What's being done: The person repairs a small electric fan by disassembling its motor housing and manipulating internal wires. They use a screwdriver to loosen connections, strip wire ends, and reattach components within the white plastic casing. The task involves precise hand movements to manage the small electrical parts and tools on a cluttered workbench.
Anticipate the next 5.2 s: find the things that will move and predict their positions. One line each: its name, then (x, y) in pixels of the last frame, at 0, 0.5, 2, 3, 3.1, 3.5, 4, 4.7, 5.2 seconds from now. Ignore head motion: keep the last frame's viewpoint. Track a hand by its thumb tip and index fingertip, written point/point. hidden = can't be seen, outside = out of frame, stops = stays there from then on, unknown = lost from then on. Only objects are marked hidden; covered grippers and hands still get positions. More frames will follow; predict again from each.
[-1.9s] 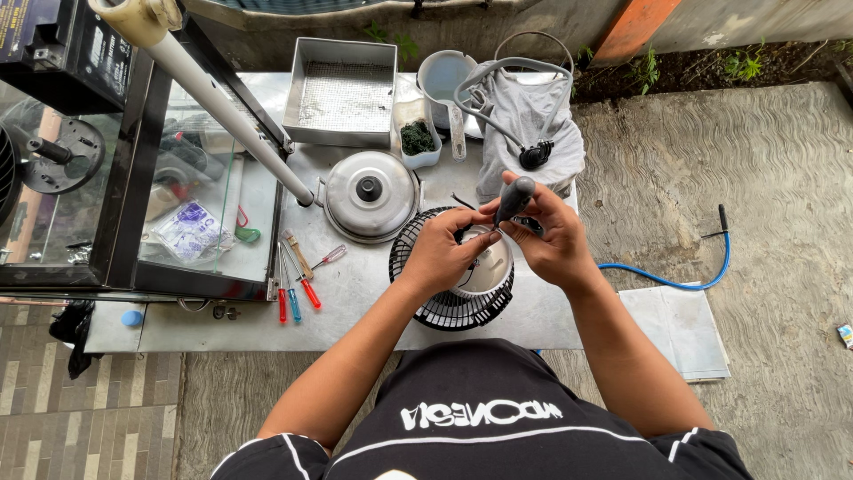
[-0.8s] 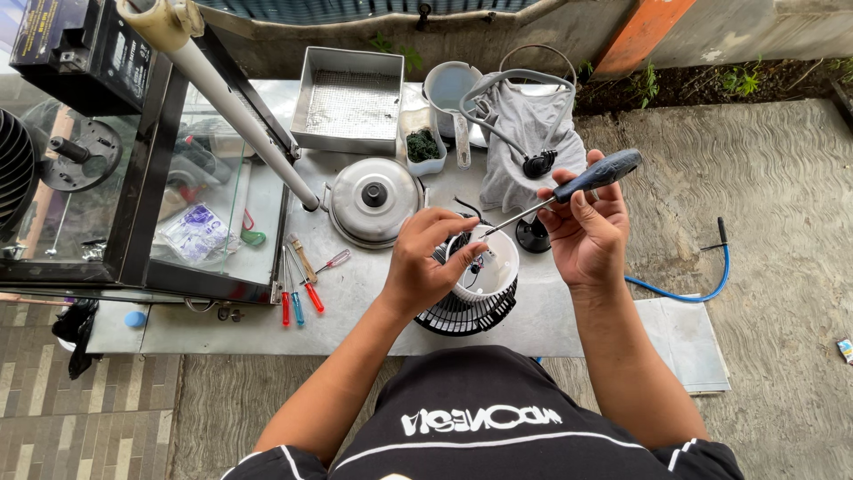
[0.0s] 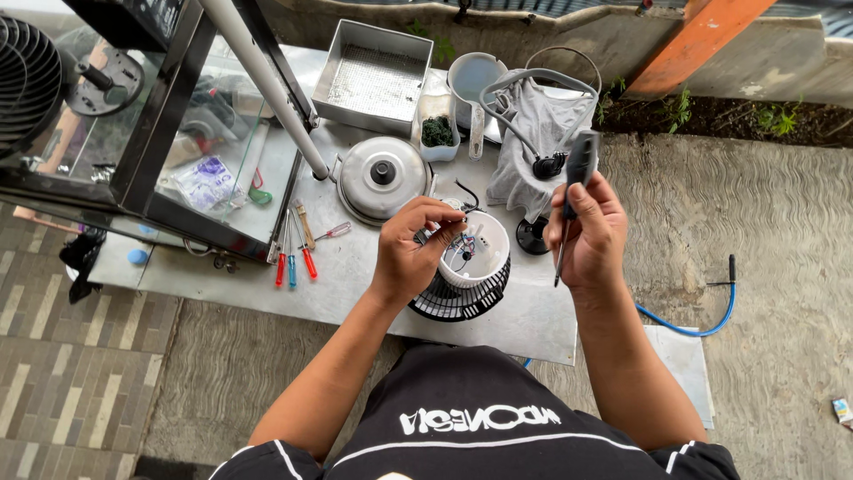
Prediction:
dark-handled screwdriver: (572, 207) (481, 226) (167, 180) (351, 203) (386, 210) (507, 214) (514, 195) (504, 198) (509, 192)
small screw: (465, 219) (439, 241) hidden hidden hidden hidden hidden hidden hidden
left hand: (460, 227)/(460, 218) (432, 249)/(411, 239) (100, 224)/(72, 194) (270, 216)/(262, 211) (311, 218)/(303, 212) (428, 226)/(430, 202) (474, 224)/(476, 190) (475, 219)/(475, 187) (499, 225)/(499, 197)
right hand: (579, 188)/(573, 168) (453, 238)/(459, 197) (148, 196)/(141, 140) (347, 189)/(351, 161) (386, 196)/(386, 172) (521, 196)/(522, 166) (506, 203)/(525, 171) (492, 208)/(510, 179) (493, 204)/(517, 168)

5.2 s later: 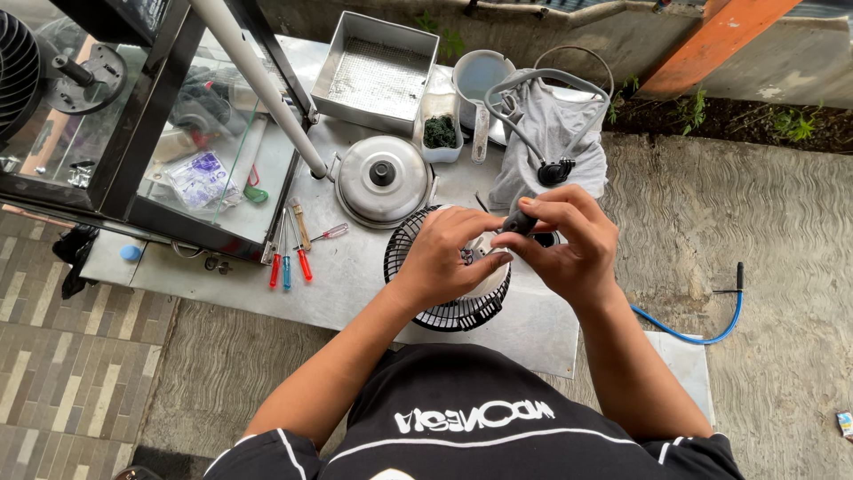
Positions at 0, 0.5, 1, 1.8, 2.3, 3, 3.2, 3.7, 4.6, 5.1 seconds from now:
dark-handled screwdriver: (513, 228) (500, 243) (509, 236) (508, 239) (508, 240) (506, 236) (504, 236) (499, 245) (505, 238) (497, 246)
left hand: (503, 257)/(503, 228) (509, 263)/(497, 244) (500, 256)/(505, 238) (497, 258)/(502, 241) (499, 261)/(501, 244) (496, 260)/(498, 245) (497, 259)/(497, 244) (495, 258)/(497, 241) (493, 255)/(495, 241) (497, 260)/(494, 248)
right hand: (496, 240)/(523, 203) (504, 243)/(492, 221) (511, 239)/(517, 214) (529, 240)/(521, 221) (511, 244)/(516, 224) (520, 242)/(502, 213) (503, 233)/(510, 186) (532, 256)/(499, 253) (510, 232)/(531, 207) (524, 256)/(493, 256)

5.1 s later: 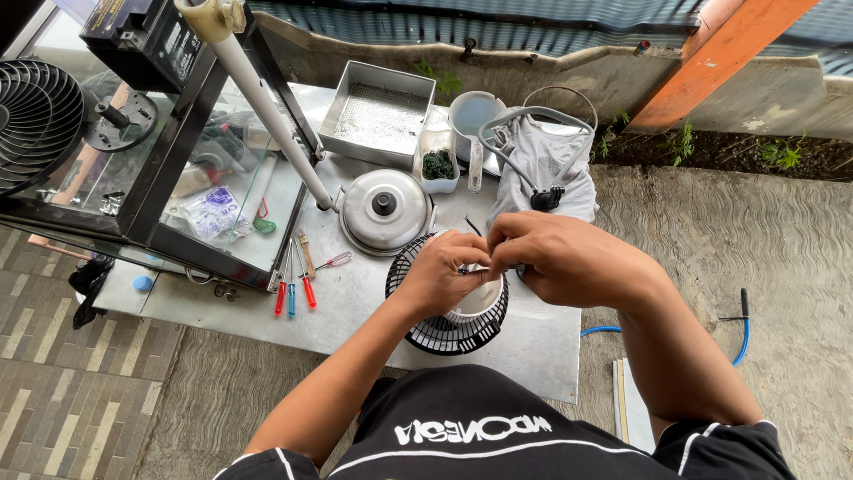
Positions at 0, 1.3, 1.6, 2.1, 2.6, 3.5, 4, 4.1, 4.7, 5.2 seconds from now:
dark-handled screwdriver: (494, 264) (503, 255) (505, 249) (507, 245) (508, 245) (501, 255) (501, 259) (505, 249) (507, 244) (491, 255)
right hand: (520, 274)/(491, 273) (522, 268)/(486, 249) (500, 253)/(507, 234) (498, 253)/(511, 229) (496, 259)/(502, 222) (510, 274)/(488, 245) (516, 274)/(491, 252) (495, 272)/(491, 219) (496, 253)/(508, 215) (489, 269)/(479, 231)

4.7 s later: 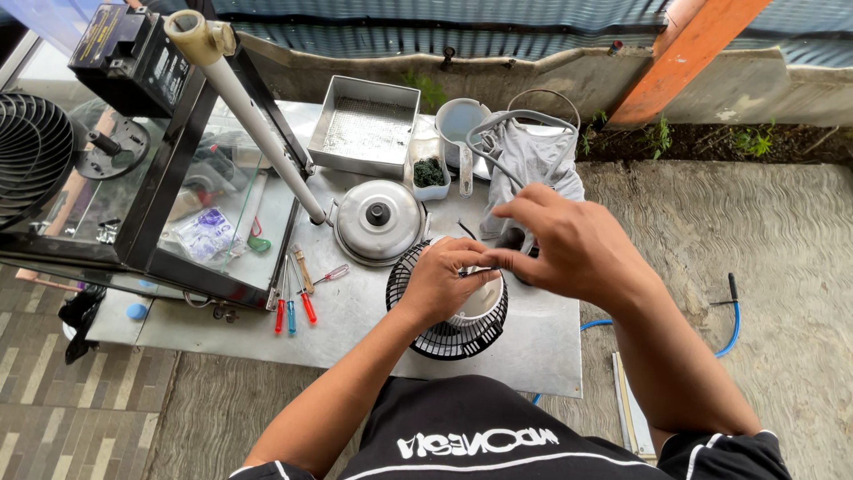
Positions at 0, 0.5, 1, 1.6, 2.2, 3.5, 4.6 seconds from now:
dark-handled screwdriver: (509, 245) (495, 258) (496, 260) (504, 251) (507, 248) (490, 263) (497, 260)
right hand: (499, 255)/(507, 216) (494, 271)/(481, 234) (502, 276)/(485, 236) (492, 262)/(497, 218) (496, 259)/(505, 237) (507, 266)/(483, 261) (509, 277)/(482, 242)

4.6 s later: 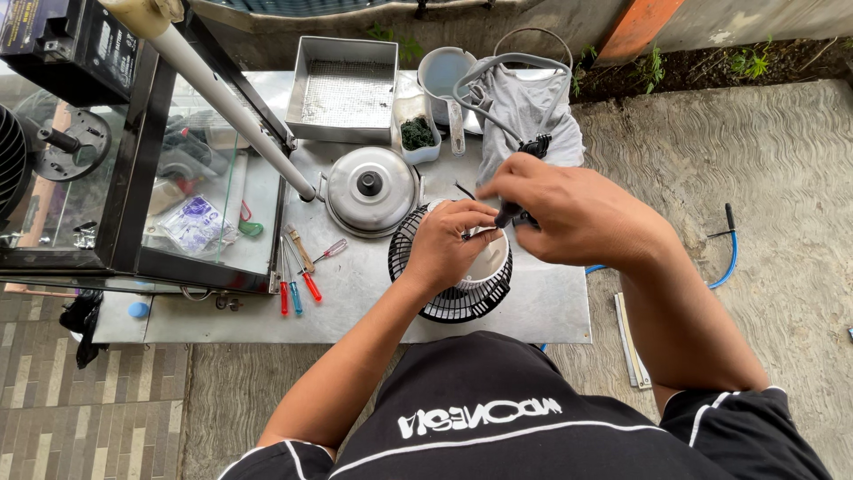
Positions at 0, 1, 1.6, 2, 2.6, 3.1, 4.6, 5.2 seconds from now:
dark-handled screwdriver: (508, 213) (509, 222) (513, 217) (525, 207) (560, 198) (556, 197) (391, 174) (191, 219)
small screw: hidden hidden hidden hidden (480, 232) (470, 231) (233, 286) (29, 282)
left hand: (500, 236)/(495, 225) (502, 237)/(497, 228) (503, 240)/(497, 229) (504, 236)/(502, 219) (457, 217)/(470, 212) (474, 241)/(468, 223) (236, 290)/(231, 297) (28, 286)/(17, 293)
right hand: (523, 229)/(491, 196) (524, 224)/(504, 223) (519, 227)/(512, 213) (529, 218)/(527, 200) (602, 193)/(598, 172) (599, 191)/(596, 174) (437, 214)/(416, 173) (211, 241)/(202, 228)

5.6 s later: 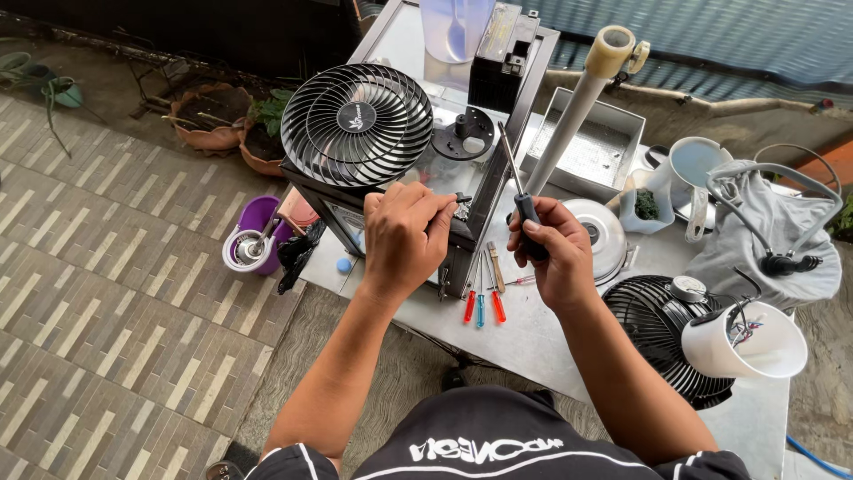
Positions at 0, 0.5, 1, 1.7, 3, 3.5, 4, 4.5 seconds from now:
dark-handled screwdriver: (524, 200) (578, 209) (784, 277) (839, 295) (794, 302) (824, 313) (779, 298) (813, 292)
fan with white motor housing and black grille: (704, 341) (704, 341) (704, 341) (686, 313) stops
left hand: (453, 202)/(451, 205) (503, 231)/(500, 228) (663, 293)/(670, 260) (732, 362)/(718, 265) (722, 345)/(729, 271) (730, 351)/(717, 278) stops
right hand: (532, 226)/(525, 209) (585, 239)/(585, 213) (811, 307)/(842, 294) outside (811, 283)/(782, 276) outside/(812, 289) (758, 300)/(765, 298) (823, 283)/(810, 275)

